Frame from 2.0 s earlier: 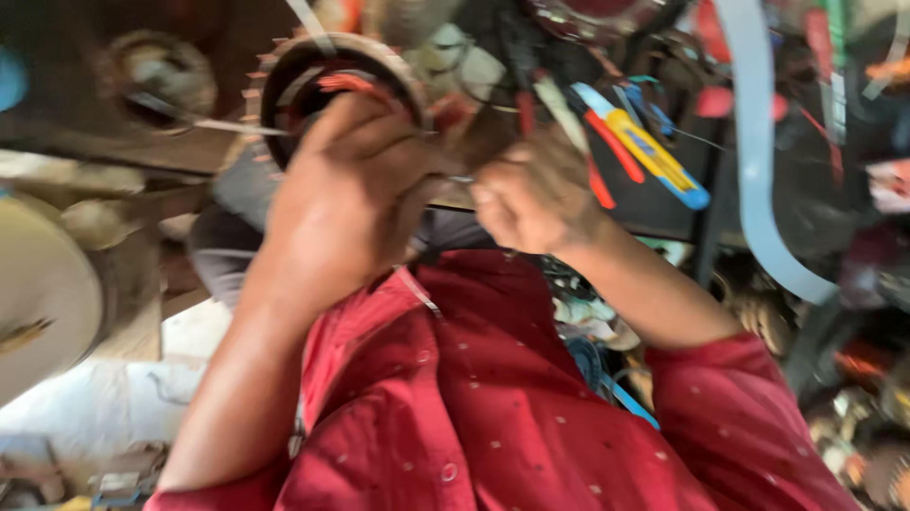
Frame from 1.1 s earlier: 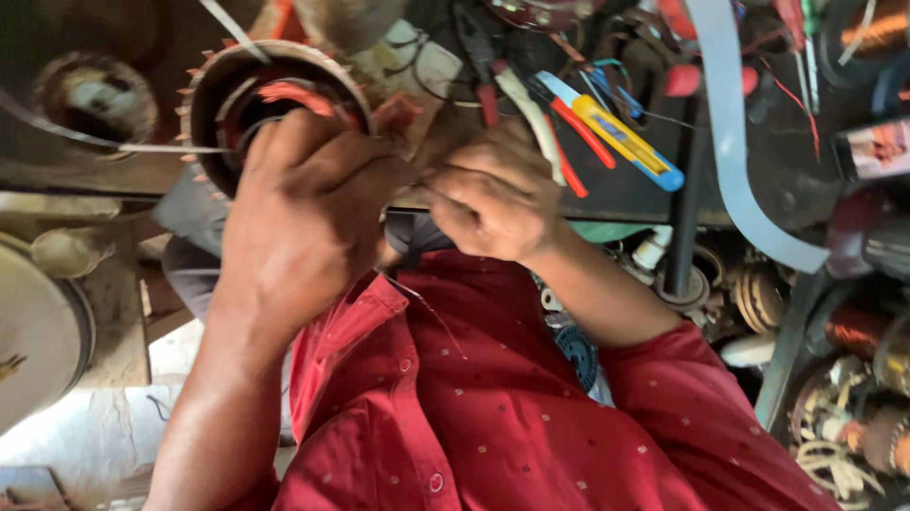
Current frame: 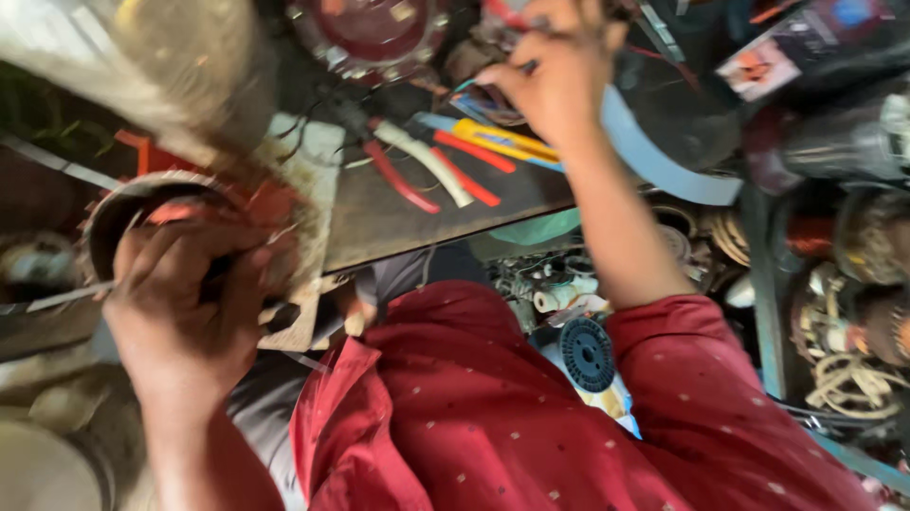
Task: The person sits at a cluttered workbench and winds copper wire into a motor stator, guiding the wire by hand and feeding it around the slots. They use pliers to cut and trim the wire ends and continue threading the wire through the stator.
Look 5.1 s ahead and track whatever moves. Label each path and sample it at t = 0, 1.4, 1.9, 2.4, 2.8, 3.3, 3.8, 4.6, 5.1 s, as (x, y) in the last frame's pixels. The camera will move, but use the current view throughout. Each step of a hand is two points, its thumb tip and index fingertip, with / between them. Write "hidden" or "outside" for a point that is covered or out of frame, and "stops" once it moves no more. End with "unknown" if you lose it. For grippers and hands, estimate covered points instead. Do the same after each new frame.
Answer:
long white insulating sleeve: hidden hidden hidden hidden (413, 185) (417, 195) (426, 186) (424, 192) (431, 184)
thin copper lead wire: (284, 231) hidden (240, 207) (335, 195) (344, 213) (348, 206) (357, 211) (354, 202) (359, 204)
right hand: (488, 73)/(522, 57) (836, 284)/(858, 275) (905, 218)/outside unknown

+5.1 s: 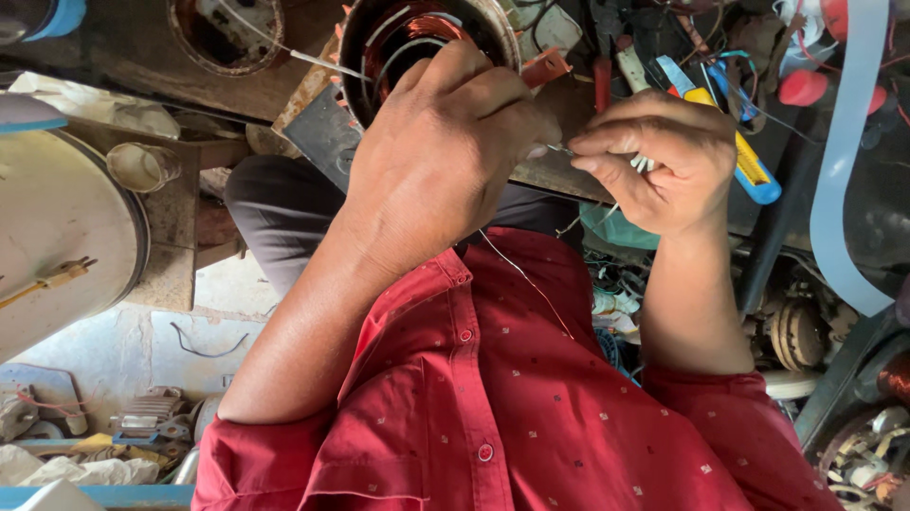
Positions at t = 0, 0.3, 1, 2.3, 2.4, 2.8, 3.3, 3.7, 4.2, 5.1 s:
long white insulating sleeve: (640, 165) (633, 158) (621, 189) (625, 180) (624, 178) (626, 184) (567, 159) (559, 158) hidden hidden
thin copper lead wire: (557, 148) (554, 145) (557, 160) (562, 155) (564, 156) (566, 158) (562, 156) (557, 157) (548, 154) (533, 147)
left hand: (514, 148)/(549, 129) (515, 147)/(548, 127) (510, 165)/(537, 145) (531, 159)/(548, 139) (528, 161)/(548, 138) (524, 166)/(549, 138) (528, 164)/(548, 141) (527, 163)/(541, 139) (491, 189)/(529, 144) (501, 179)/(527, 117)
right hand: (577, 150)/(586, 139) (568, 142)/(586, 130) (561, 164)/(577, 151) (570, 161)/(593, 148) (568, 159)/(597, 146) (558, 166)/(595, 150) (568, 152)/(588, 148) (560, 154)/(580, 148) (542, 169)/(546, 153) (547, 155)/(555, 144)

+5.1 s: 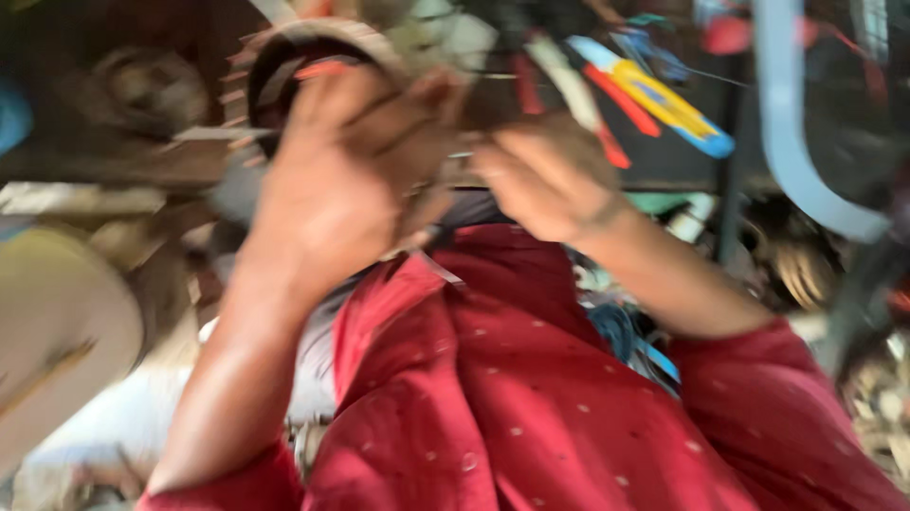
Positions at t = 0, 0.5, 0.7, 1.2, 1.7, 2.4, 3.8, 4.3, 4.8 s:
long white insulating sleeve: hidden hidden hidden (484, 142) (567, 190) (481, 134) (477, 137) (515, 119) hidden
thin copper lead wire: (461, 155) (467, 150) (470, 148) (477, 144) (476, 140) (474, 136) (475, 137) (475, 125) hidden
left hand: (435, 191)/(441, 130) (458, 180)/(450, 145) (460, 170)/(448, 141) (456, 164)/(446, 143) (445, 167)/(447, 134) (442, 159)/(448, 119) (437, 161)/(444, 118) (446, 151)/(442, 118) (459, 119)/(489, 83)
right hand: (482, 156)/(483, 146) (487, 165)/(492, 150) (489, 167)/(490, 145) (501, 136)/(499, 122) (509, 130)/(511, 149) (488, 129)/(496, 115) (497, 130)/(503, 118) (496, 138)/(513, 117) (513, 103)/(506, 95)

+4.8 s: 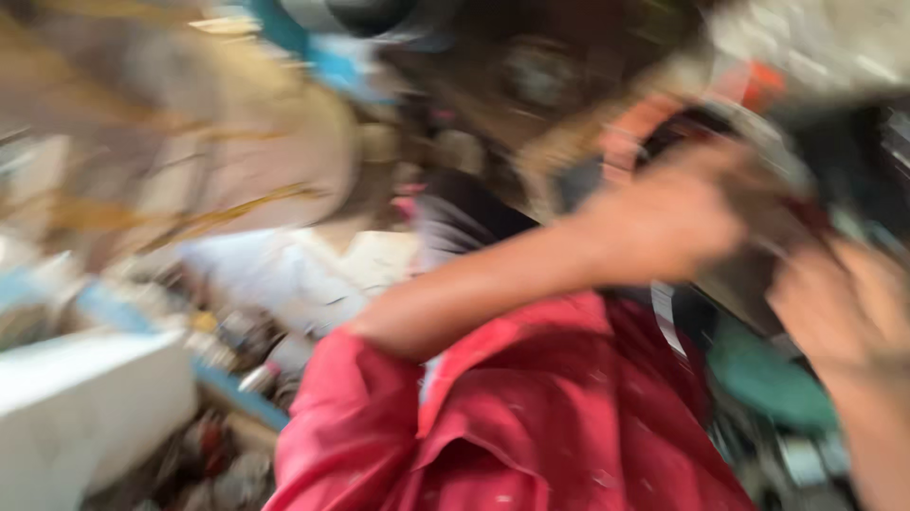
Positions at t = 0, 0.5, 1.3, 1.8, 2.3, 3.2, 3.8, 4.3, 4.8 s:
orange-handled wire cutters: (888, 289) (888, 289) (888, 289) (888, 289) (888, 289) (836, 285) outside (711, 274) (717, 278)
long white insulating sleeve: hidden hidden (701, 238) (720, 244) (739, 251) (787, 302) (810, 301) (840, 286) (844, 290)
thin copper lead wire: hidden hidden (701, 235) (716, 241) (732, 248) hidden hidden hidden hidden
left hand: (740, 244)/(792, 236) (739, 229)/(769, 207) (671, 226)/(687, 222) (682, 242)/(718, 233) (706, 254)/(733, 244) (729, 255)/(743, 240) (747, 238)/(738, 225) (790, 211)/(750, 218) (793, 228)/(759, 219)
right hand: (785, 259)/(788, 251) (774, 239)/(776, 212) (720, 273)/(736, 240) (711, 274)/(725, 252) (739, 257)/(756, 257) (806, 329)/(842, 321) (876, 408)/(902, 408) (686, 303)/(695, 296) (689, 300)/(696, 294)

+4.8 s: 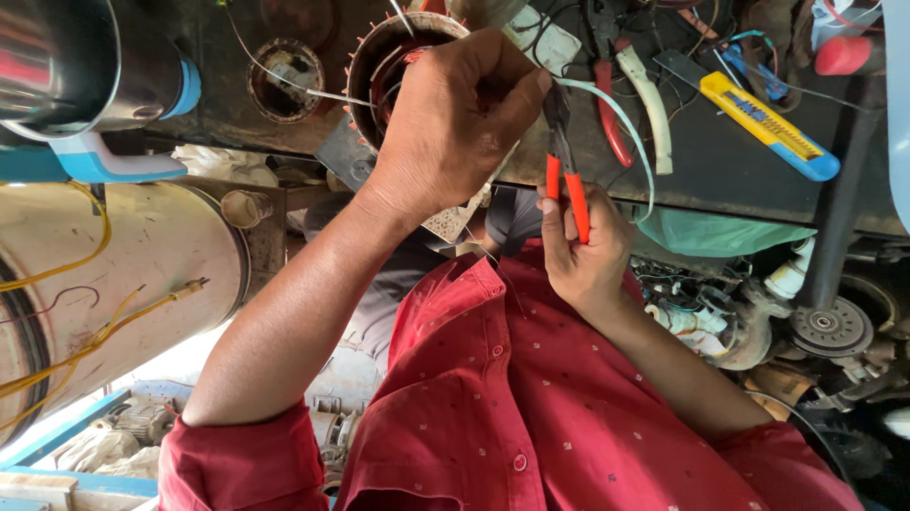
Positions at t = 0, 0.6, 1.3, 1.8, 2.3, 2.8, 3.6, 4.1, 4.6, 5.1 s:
orange-handled wire cutters: (562, 165) (571, 169) (567, 171) (565, 169) (559, 177) (544, 196) (706, 294) hidden hidden hidden
long white insulating sleeve: (623, 116) (645, 141) (625, 130) (612, 124) (621, 122) (672, 124) outside (848, 174) hidden hidden
thin copper lead wire: hidden (484, 116) (495, 125) (491, 127) (482, 138) (490, 137) (506, 133) (516, 121) stops
left hand: (546, 85)/(525, 93) (547, 104)/(583, 96) (547, 108)/(588, 95) (539, 105)/(583, 98) (529, 106)/(562, 90) (514, 126)/(553, 114) (576, 81)/(601, 55) outside (374, 214)/(374, 204) (405, 197)/(391, 182)
right hand: (548, 198)/(551, 189) (555, 211)/(561, 214) (546, 222)/(581, 243) (542, 218)/(581, 241) (547, 217)/(583, 250) (537, 244)/(576, 261) (631, 261)/(648, 248) (868, 94)/(870, 89) (793, 1)/(789, 0) (579, 90)/(581, 78)

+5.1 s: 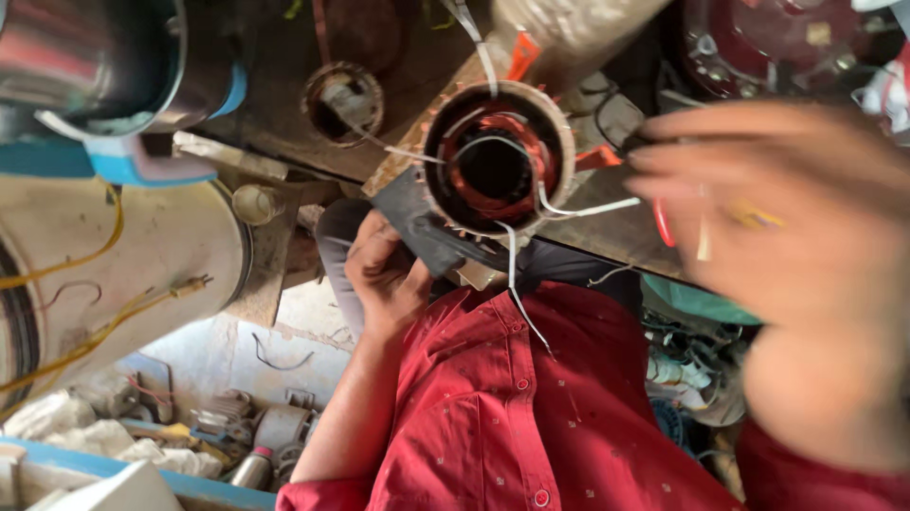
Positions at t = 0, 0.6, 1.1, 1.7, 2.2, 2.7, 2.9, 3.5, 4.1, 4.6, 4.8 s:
thin copper lead wire: (586, 212) (475, 164) (532, 191) (541, 198) (549, 187) (550, 179) (562, 165) (575, 156) (561, 172) (559, 178) (561, 163)
left hand: (438, 238)/(427, 221) (419, 234)/(421, 230) (385, 254)/(387, 247) (391, 250)/(396, 244) (384, 256)/(368, 234) (540, 194)/(519, 137) (536, 188)/(523, 138) (546, 199)/(551, 188) (535, 187)/(535, 159) (530, 162)/(518, 120) (527, 170)/(525, 127)
right hand: (662, 191)/(670, 184) (470, 170)/(468, 134) (582, 200)/(571, 177) (566, 193)/(555, 184) (573, 175)/(556, 140) (598, 160)/(579, 158) (573, 142)/(554, 118) (574, 232)/(574, 169) (618, 154)/(600, 144) (588, 150)/(575, 156) (591, 113)/(562, 98)

